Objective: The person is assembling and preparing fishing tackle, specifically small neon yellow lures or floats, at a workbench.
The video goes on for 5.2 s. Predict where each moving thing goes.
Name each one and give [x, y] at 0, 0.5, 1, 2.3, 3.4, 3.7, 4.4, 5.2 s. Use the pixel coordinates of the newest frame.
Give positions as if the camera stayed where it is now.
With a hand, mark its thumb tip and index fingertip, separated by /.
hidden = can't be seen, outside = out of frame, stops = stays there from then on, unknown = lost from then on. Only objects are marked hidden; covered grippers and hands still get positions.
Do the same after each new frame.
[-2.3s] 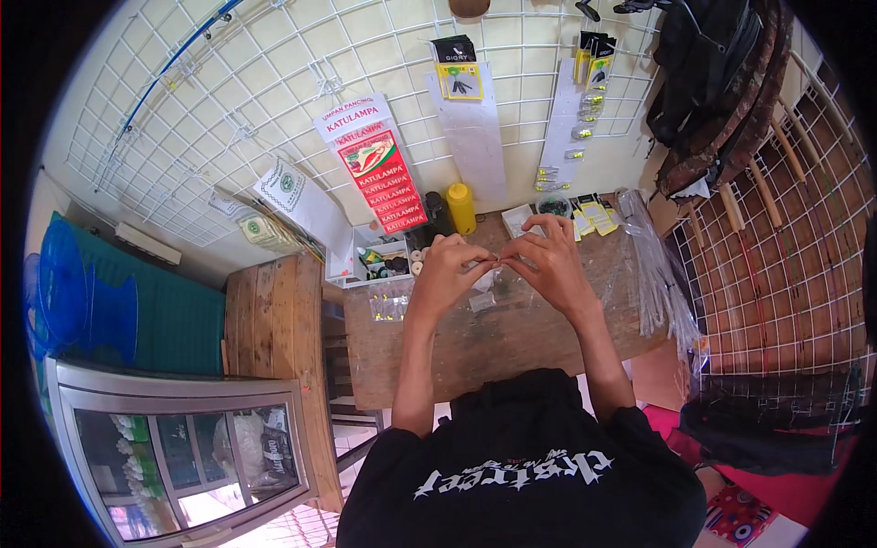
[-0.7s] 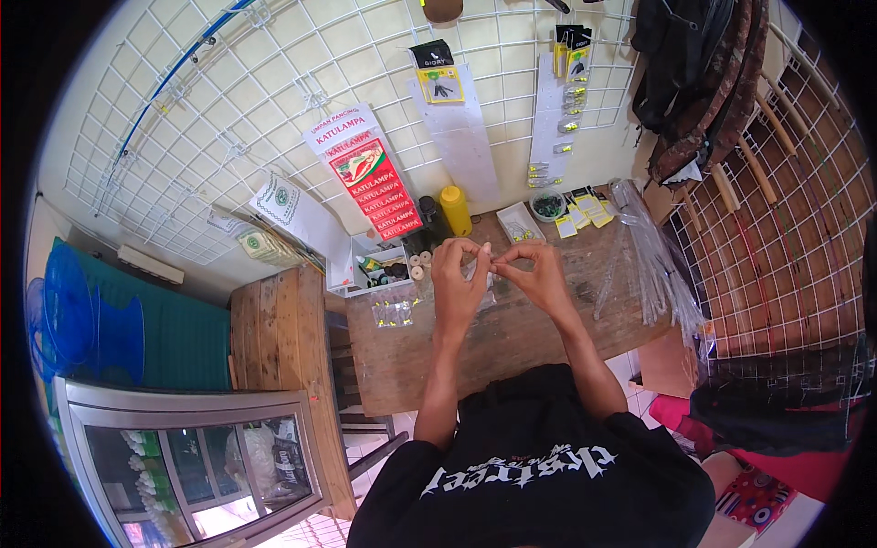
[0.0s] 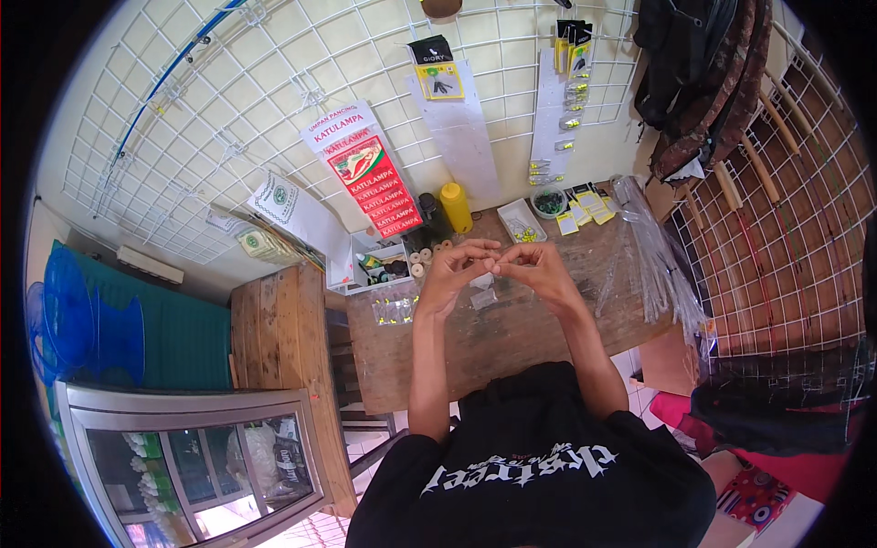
pair of neon yellow jig hooks: [496, 264] [495, 264] [504, 274] [527, 285] [536, 287] [544, 287] [526, 284] [517, 289]
small clear zip bag: [484, 299] [484, 299] [484, 299] [494, 296] [507, 294] [517, 290] [516, 286] [513, 280]
left hand: [491, 265]/[494, 259] [494, 263]/[491, 259] [489, 275]/[480, 258] [499, 303]/[496, 292] [521, 305]/[514, 282] [528, 305]/[521, 284] [526, 295]/[523, 283] [510, 285]/[523, 272]
right hand: [496, 270]/[495, 266] [497, 270]/[497, 269] [508, 283]/[509, 280] [529, 291]/[529, 289] [548, 292]/[549, 286] [547, 290]/[548, 285] [531, 283]/[531, 280] [541, 279]/[536, 260]

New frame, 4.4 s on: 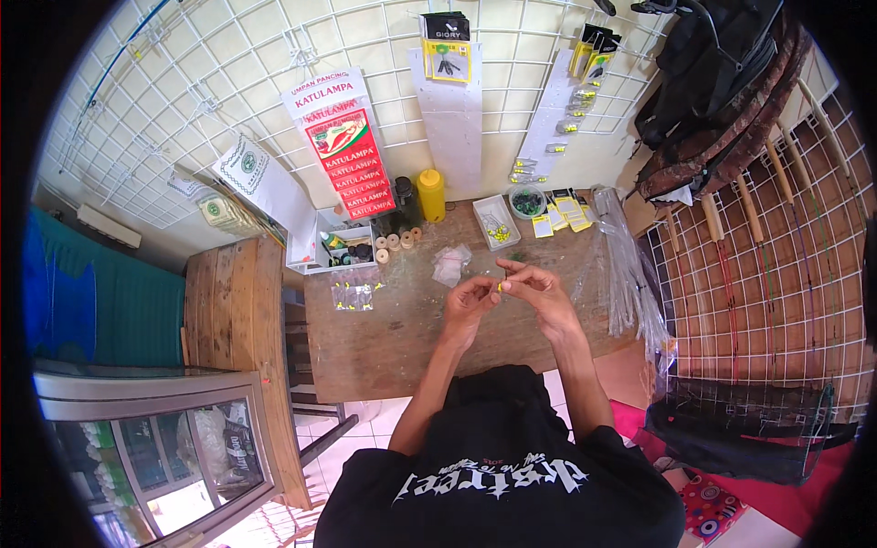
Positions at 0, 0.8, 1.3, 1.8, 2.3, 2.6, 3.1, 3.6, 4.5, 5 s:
pair of neon yellow jig hooks: [500, 288] [490, 292] [493, 300] [495, 304] [508, 308] [507, 312] [509, 320] [506, 341] [474, 370] [406, 330]
small clear zip bag: [493, 290] [493, 285] [497, 293] [498, 294] [507, 297] [508, 302] [511, 311] [505, 330] [473, 357] [403, 323]
left hand: [498, 298]/[496, 284] [485, 287]/[498, 274] [484, 285]/[503, 280] [485, 284]/[501, 286] [493, 281]/[500, 282] [503, 290]/[501, 290] [505, 302]/[500, 300] [501, 323]/[496, 322] [464, 351]/[461, 344] [411, 331]/[408, 329]
right hand: [506, 287]/[506, 284] [520, 286]/[517, 265] [510, 299]/[511, 281] [511, 296]/[512, 279] [522, 295]/[523, 291] [520, 297]/[520, 295] [516, 306]/[515, 304] [511, 323]/[512, 319] [480, 355]/[479, 342] [418, 327]/[418, 321]

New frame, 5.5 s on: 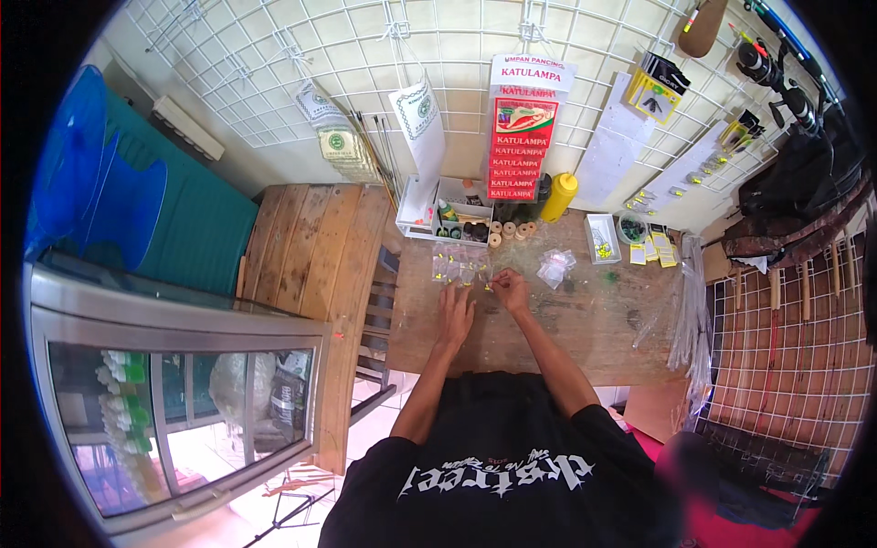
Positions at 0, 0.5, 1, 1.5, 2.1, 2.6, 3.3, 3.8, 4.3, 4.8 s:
left hand: [470, 302]/[466, 287] [471, 315]/[467, 292] [467, 314]/[460, 290] [459, 309]/[452, 287] [471, 315]/[467, 291] [495, 328]/[497, 304] [533, 287]/[525, 269] [532, 280]/[528, 264] [527, 275]/[524, 262] [515, 270]/[515, 262]
right hand: [487, 284]/[492, 280] [488, 287]/[492, 281] [486, 299]/[488, 283] [486, 291]/[490, 280] [504, 294]/[504, 286] [534, 320]/[534, 311] [593, 329]/[595, 326] [584, 329]/[585, 326] stops

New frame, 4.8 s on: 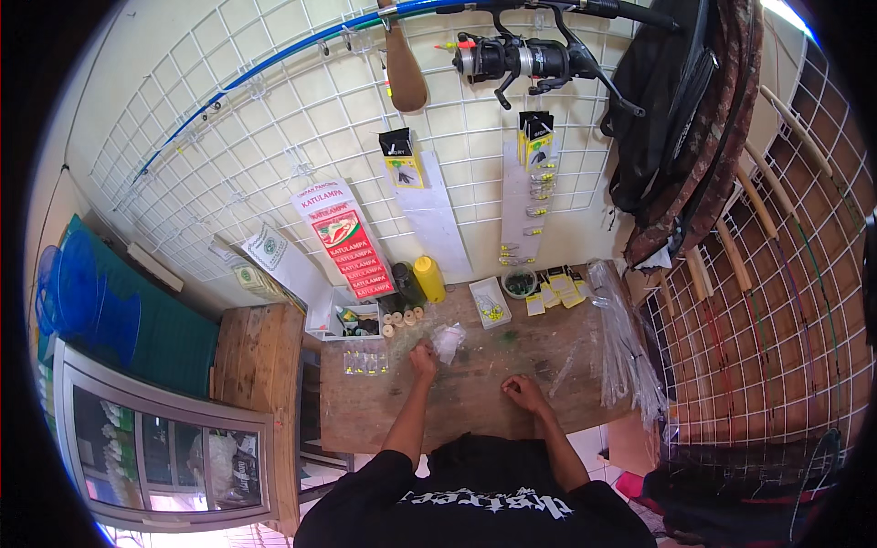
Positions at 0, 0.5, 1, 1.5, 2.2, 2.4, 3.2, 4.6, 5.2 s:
small clear zip bag: hidden [465, 381] [487, 391] [488, 401] [466, 414] [465, 417] [461, 407] [440, 404] [442, 406]
left hand: [432, 351]/[430, 344] [466, 380]/[464, 378] [485, 397]/[486, 388] [478, 393]/[480, 388] [468, 406]/[471, 407] [465, 411]/[467, 411] [463, 412]/[462, 395] [448, 408]/[441, 396] [451, 408]/[441, 395]
right hand: [505, 390]/[505, 387] [501, 383]/[500, 379] [492, 393]/[483, 388] [485, 388]/[475, 378] [479, 411]/[478, 408] [476, 414]/[474, 410] [463, 408]/[463, 408] [501, 309]/[500, 304] [495, 313]/[496, 312]

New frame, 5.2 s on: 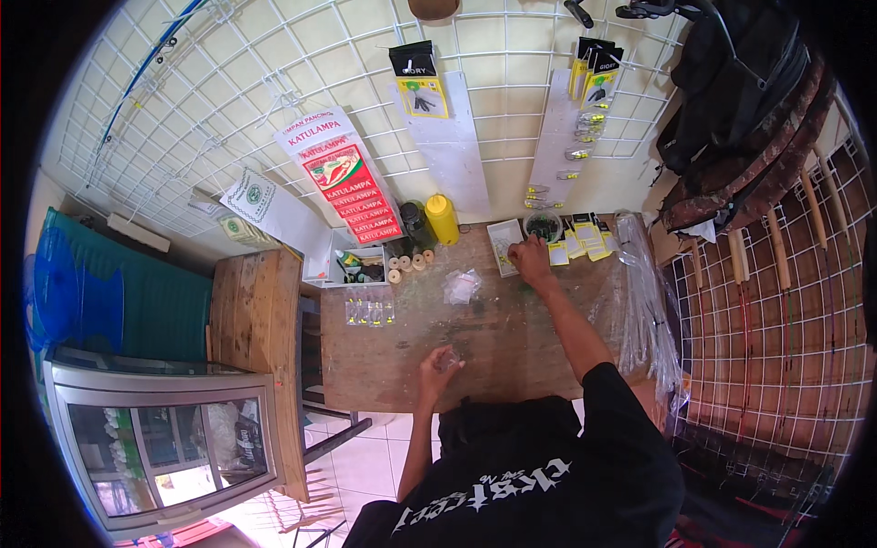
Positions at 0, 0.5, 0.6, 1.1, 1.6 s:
small clear zip bag: [451, 360] [463, 342] [465, 335] [464, 339] hidden
neon yellow jig hook: hidden [512, 247] [514, 245] [516, 229] [479, 324]
left hand: [460, 363]/[450, 348] [474, 345]/[463, 330] [475, 343]/[461, 325] [465, 326]/[450, 308] [480, 331]/[476, 312]
right hand: [510, 258]/[511, 257] [515, 248]/[515, 244] [516, 245]/[517, 242] [518, 232]/[517, 226] [485, 322]/[482, 319]

